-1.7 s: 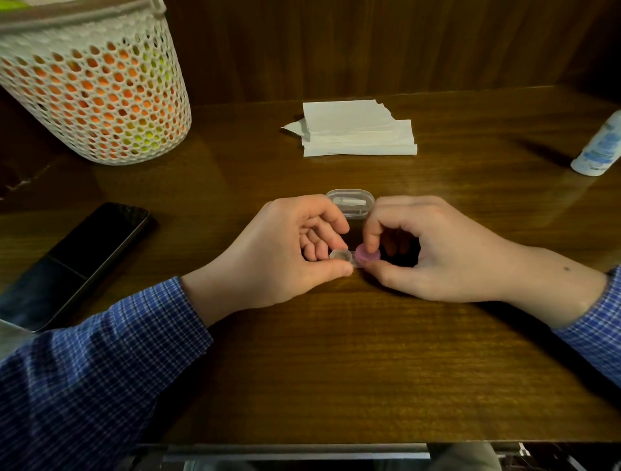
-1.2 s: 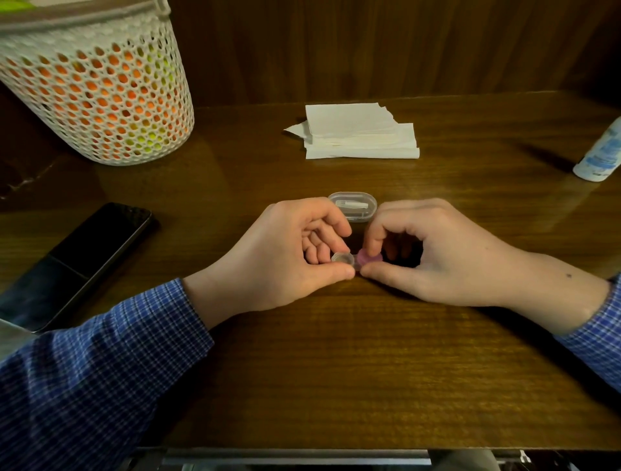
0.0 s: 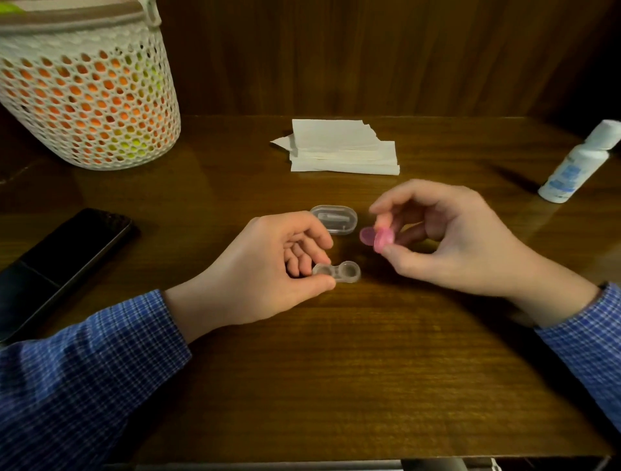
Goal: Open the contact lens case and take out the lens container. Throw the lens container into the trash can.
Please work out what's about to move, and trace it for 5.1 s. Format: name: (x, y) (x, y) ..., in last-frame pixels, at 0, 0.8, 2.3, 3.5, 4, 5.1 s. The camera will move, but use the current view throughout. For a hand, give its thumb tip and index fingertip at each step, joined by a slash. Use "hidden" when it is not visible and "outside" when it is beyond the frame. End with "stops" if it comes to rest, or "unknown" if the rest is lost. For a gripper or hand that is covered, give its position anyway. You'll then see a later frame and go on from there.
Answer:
clear double-well lens container: (337, 272) (339, 271) (17, 365) hidden outside outside
left hand: (334, 281)/(335, 245) (337, 280)/(338, 244) outside/(36, 302) outside outside outside
right hand: (382, 247)/(372, 213) (391, 240)/(389, 204) outside outside outside outside

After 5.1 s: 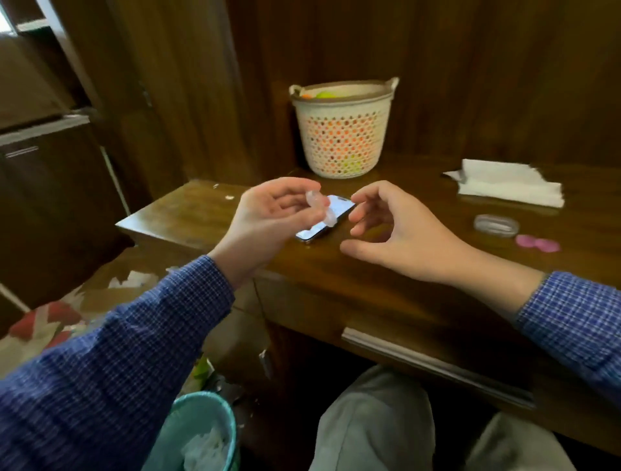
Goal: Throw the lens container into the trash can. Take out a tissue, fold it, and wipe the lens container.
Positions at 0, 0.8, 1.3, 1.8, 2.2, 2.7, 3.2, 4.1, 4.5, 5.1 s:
clear double-well lens container: (321, 208) (531, 224) (495, 253) (495, 259) stops
white tissue sheet: (500, 174) (500, 174) (500, 174) (500, 174) (500, 174) (505, 176) (507, 174) (519, 127) (536, 93) (576, 84)
left hand: (324, 207)/(318, 186) (531, 232)/(532, 204) (488, 261)/(505, 222) (491, 236)/(505, 215) (493, 160)/(498, 159) (488, 178)/(491, 172) (488, 181)/(486, 177) (503, 119)/(509, 121) (508, 79)/(524, 66) (531, 57)/(584, 36)
right hand: (338, 246)/(349, 202) (534, 238)/(552, 209) (499, 264)/(498, 222) (539, 204)/(537, 192) (540, 160)/(533, 153) (516, 185)/(512, 167) (525, 186)/(520, 178) (548, 112)/(552, 106) (570, 74)/(568, 72) outside

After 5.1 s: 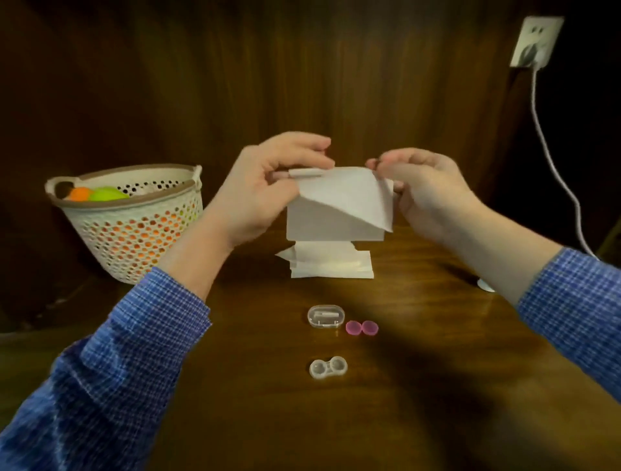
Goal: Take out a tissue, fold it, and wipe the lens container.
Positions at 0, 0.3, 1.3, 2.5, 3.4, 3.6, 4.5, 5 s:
white tissue sheet: (340, 201) (341, 249) (340, 265) (320, 329) (318, 321) (318, 319) (316, 333) (323, 338)
left hand: (295, 180)/(331, 164) (319, 190)/(321, 190) (302, 240)/(315, 252) (299, 312)/(303, 314) (305, 327)/(311, 299) (299, 319)/(315, 301) (313, 328)/(319, 329) (313, 332)/(313, 332)
right hand: (377, 164)/(374, 162) (372, 185)/(366, 178) (348, 206)/(356, 211) (346, 303)/(338, 325) (328, 313)/(314, 310) (333, 306)/(313, 299) (337, 318)/(326, 333) (328, 327)/(322, 328)

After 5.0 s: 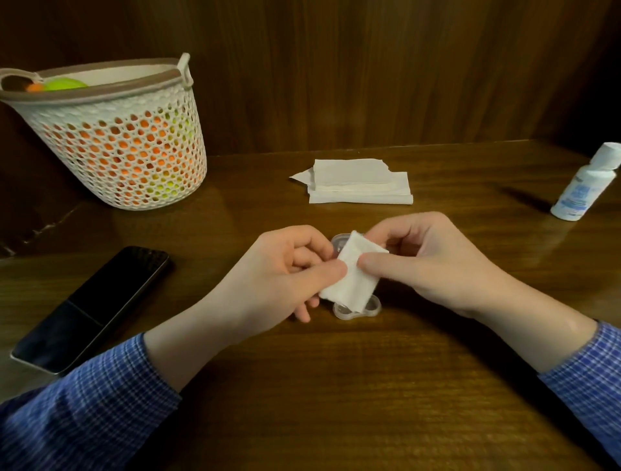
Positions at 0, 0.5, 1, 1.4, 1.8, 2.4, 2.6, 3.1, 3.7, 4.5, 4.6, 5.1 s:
clear double-well lens container: (357, 310) (357, 310) (357, 310) (356, 305) (350, 306) (350, 302) (347, 270) (350, 266) (350, 280) (354, 270) (356, 272) (368, 269)
white tissue sheet: (353, 271) (361, 258) (358, 269) (394, 290) (386, 304) (384, 301) (386, 276) (386, 280) (378, 306) (378, 264) (383, 265) (400, 249)
left hand: (339, 265)/(339, 264) (330, 260)/(348, 261) (339, 271)/(341, 252) (357, 314)/(360, 293) (354, 316)/(356, 306) (351, 313)/(356, 298) (356, 289)/(363, 268) (354, 281)/(369, 291) (354, 292)/(364, 311) (358, 277)/(357, 264) (356, 280)/(361, 260) (346, 266)/(360, 255)
right hand: (359, 258)/(351, 259) (374, 251)/(364, 254) (358, 266)/(354, 264) (388, 299)/(369, 292) (376, 313)/(360, 303) (366, 312)/(354, 314) (365, 283)/(351, 273) (379, 273)/(364, 256) (371, 302)/(351, 305) (368, 271)/(344, 263) (364, 273)/(347, 265) (370, 256)/(376, 276)

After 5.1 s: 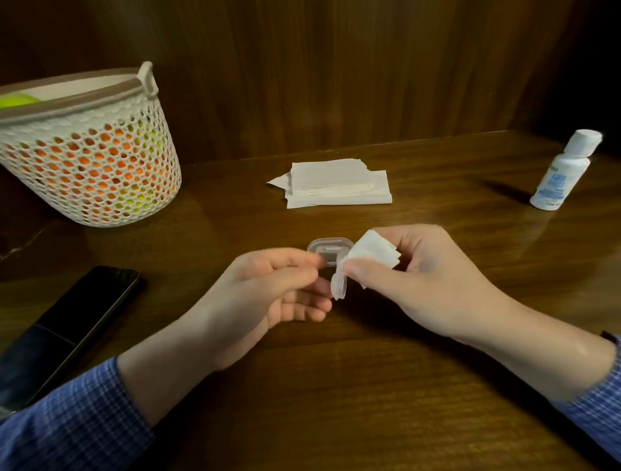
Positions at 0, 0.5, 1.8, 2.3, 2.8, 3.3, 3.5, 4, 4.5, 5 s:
clear double-well lens container: (340, 278) (335, 298) (325, 297) (320, 306) (317, 291) (318, 304) (320, 308) (313, 317) (324, 305) (328, 300)
white tissue sheet: (372, 254) (362, 276) (352, 292) (351, 288) (361, 273) (349, 307) (353, 307) (355, 315) (359, 287) (356, 272)
left hand: (320, 274)/(335, 261) (324, 299)/(339, 263) (329, 280)/(354, 295) (330, 289)/(354, 305) (326, 281)/(350, 291) (327, 289)/(346, 307) (325, 295)/(348, 315) (327, 301)/(342, 326) (327, 285)/(357, 292) (329, 294)/(338, 264)
right hand: (342, 263)/(348, 284) (336, 291)/(330, 303) (348, 288)/(325, 279) (337, 296)/(324, 309) (348, 279)/(330, 274) (344, 301)/(327, 303) (341, 308)/(328, 308) (335, 318)/(326, 317) (339, 292)/(321, 286) (335, 288)/(325, 297)

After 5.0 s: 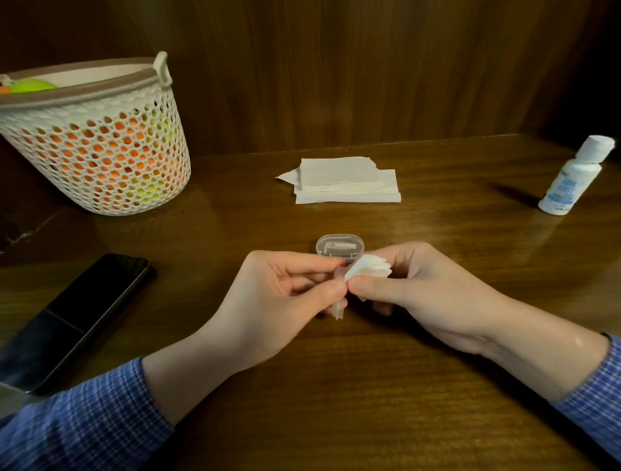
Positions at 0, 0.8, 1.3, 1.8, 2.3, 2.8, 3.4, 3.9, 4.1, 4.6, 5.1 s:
clear double-well lens container: (339, 294) (328, 275) (329, 290) (327, 304) (329, 286) (330, 266) (332, 268) (330, 265) (334, 266) (333, 262) (330, 262)
white tissue sheet: (368, 268) (381, 242) (364, 287) (365, 306) (381, 265) (364, 281) (363, 293) (360, 292) (361, 294) (365, 279) (366, 272)
left hand: (339, 289)/(349, 260) (328, 262)/(343, 259) (339, 272)/(361, 283) (338, 290)/(344, 302) (336, 275)/(360, 275) (329, 265)/(354, 262) (331, 276)/(351, 278) (330, 275)/(349, 280) (334, 276)/(352, 287) (333, 279)/(359, 275) (333, 287)/(349, 264)
right hand: (347, 282)/(335, 291) (360, 257)/(350, 251) (359, 273)/(339, 267) (350, 305)/(344, 306) (365, 272)/(347, 261) (348, 282)/(333, 270) (348, 298)/(335, 288) (338, 293)/(330, 289) (339, 299)/(333, 292) (341, 288)/(334, 286) (344, 283)/(343, 300)

